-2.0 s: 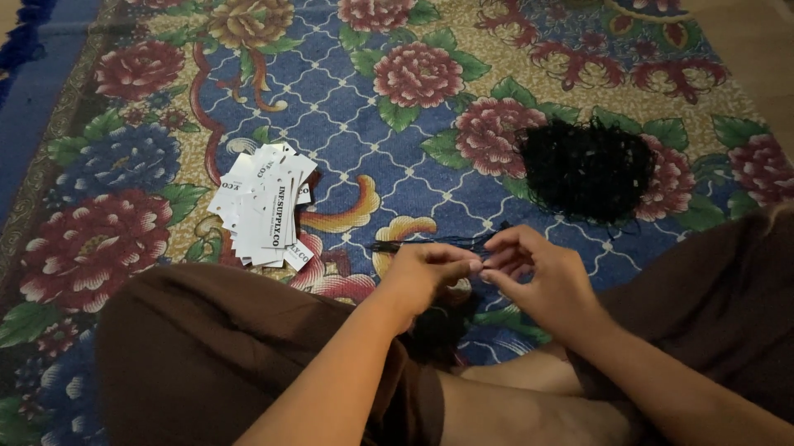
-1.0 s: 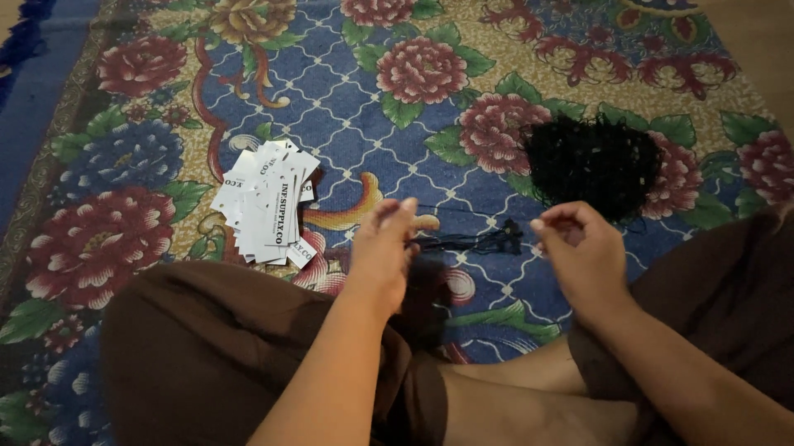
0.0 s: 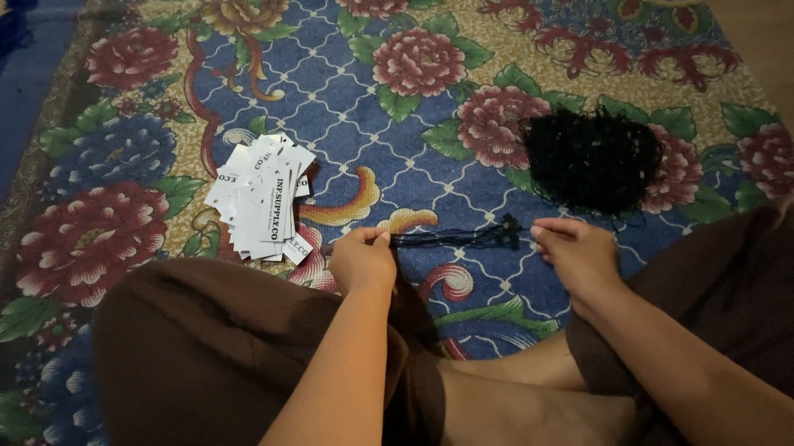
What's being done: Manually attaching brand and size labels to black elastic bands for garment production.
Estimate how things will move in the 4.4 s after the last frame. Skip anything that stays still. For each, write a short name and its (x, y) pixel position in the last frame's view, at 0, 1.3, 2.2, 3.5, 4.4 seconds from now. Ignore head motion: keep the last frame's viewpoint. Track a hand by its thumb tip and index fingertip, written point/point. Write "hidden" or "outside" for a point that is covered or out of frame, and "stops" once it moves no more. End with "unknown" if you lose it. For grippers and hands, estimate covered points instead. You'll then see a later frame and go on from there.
thin black string: hidden hidden hidden (614, 154) (485, 249)
left hand: (386, 240)/(385, 238) (367, 244)/(363, 244) (358, 230)/(361, 243) (368, 230)/(370, 234) (479, 252)/(473, 251)
right hand: (535, 232)/(538, 224) (522, 240)/(526, 231) (604, 158)/(606, 149) (630, 158)/(638, 155) (483, 272)/(486, 265)

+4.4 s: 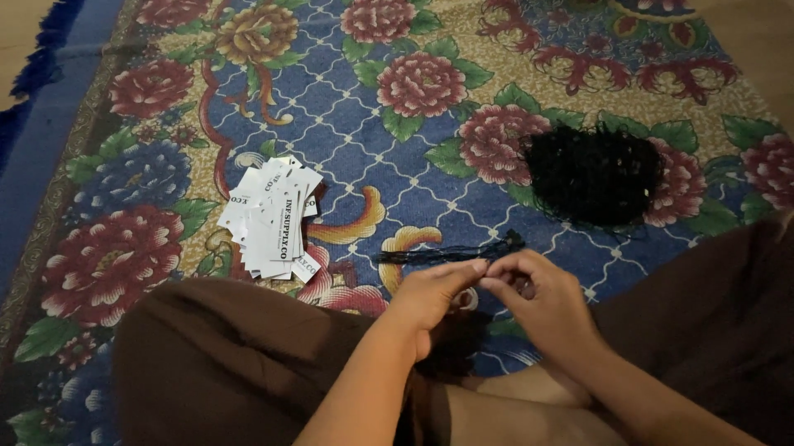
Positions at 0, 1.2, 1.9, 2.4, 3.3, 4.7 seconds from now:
thin black string: (486, 264) (460, 236) (440, 246) (441, 247) (451, 246) (460, 228)
left hand: (481, 267)/(476, 266) (385, 230)/(393, 223) (372, 247)/(365, 248) (383, 253)/(375, 253) (400, 240)/(388, 231) (421, 230)/(421, 239)
right hand: (485, 287)/(488, 280) (554, 241)/(552, 244) (530, 243)/(534, 246) (528, 259)/(529, 261) (534, 257)/(536, 254) (523, 233)/(518, 232)

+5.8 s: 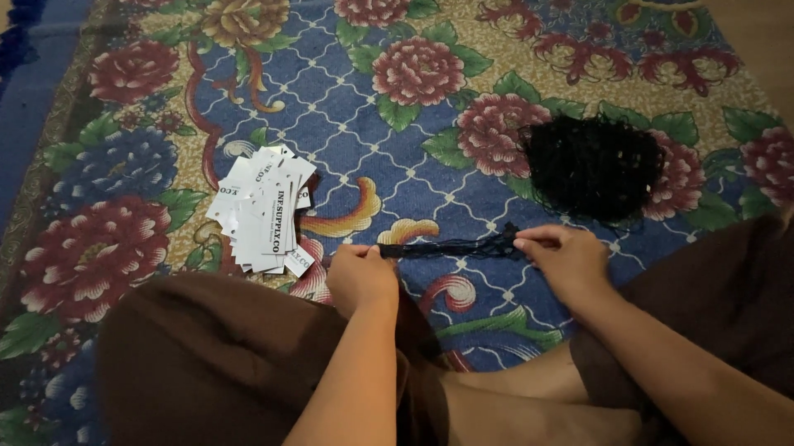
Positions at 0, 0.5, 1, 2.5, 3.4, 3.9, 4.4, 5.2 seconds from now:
thin black string: hidden hidden hidden hidden (530, 220) (490, 255) (486, 266) (489, 262)
left hand: (373, 252)/(371, 256) (371, 248)/(365, 255) (364, 245)/(364, 258) (364, 250)/(363, 261) (467, 255)/(482, 262) (478, 257)/(491, 256) (484, 259)/(486, 278) (476, 270)/(481, 266)
right hand: (523, 249)/(519, 238) (544, 217)/(550, 221) (602, 180)/(614, 174) (596, 187)/(594, 174) (528, 223)/(537, 219) (491, 276)/(495, 261) (485, 291)/(490, 278) (488, 286)/(491, 278)

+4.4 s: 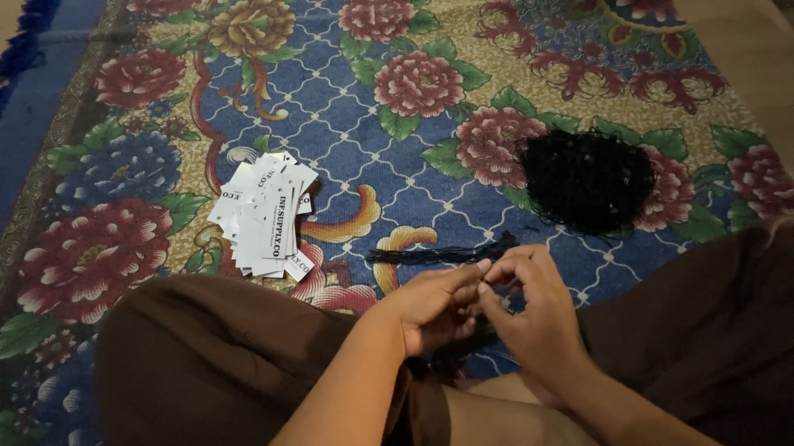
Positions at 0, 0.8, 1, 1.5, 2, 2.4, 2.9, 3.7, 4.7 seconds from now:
thin black string: (486, 270) (488, 267) (488, 261) (463, 243) (455, 249) (448, 250) (449, 253) hidden hidden
left hand: (484, 263)/(486, 282) (476, 274)/(480, 270) (473, 263)/(477, 254) (388, 228)/(383, 228) (388, 246)/(383, 249) (377, 253)/(369, 256) (380, 256)/(364, 257) (355, 246)/(355, 257) (354, 247)/(356, 258)
right hand: (485, 294)/(489, 282) (488, 290)/(490, 282) (494, 280)/(495, 273) (548, 259)/(542, 260) (528, 251)/(527, 252) (518, 258)/(518, 256) (518, 257)/(519, 258) (623, 212)/(625, 205) (605, 203)/(602, 198)

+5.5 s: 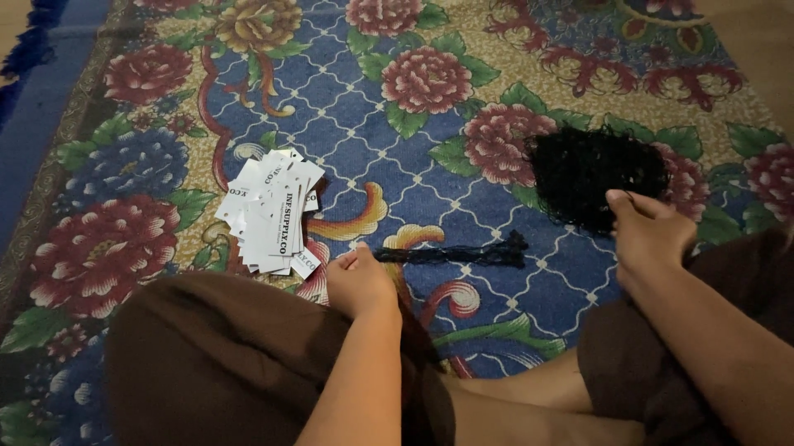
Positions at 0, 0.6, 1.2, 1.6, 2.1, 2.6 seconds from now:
thin black string: (615, 192) (611, 188) (608, 193) (624, 184) (518, 229) (502, 257)
left hand: (359, 247)/(361, 258) (357, 246)/(361, 255) (358, 246)/(362, 257) (359, 244)/(361, 256) (468, 240)/(483, 253) (484, 264)/(483, 261)
right hand: (615, 199)/(622, 198) (615, 197)/(613, 191) (615, 204)/(607, 192) (631, 196)/(629, 195) (519, 229)/(529, 226) (491, 271)/(495, 270)

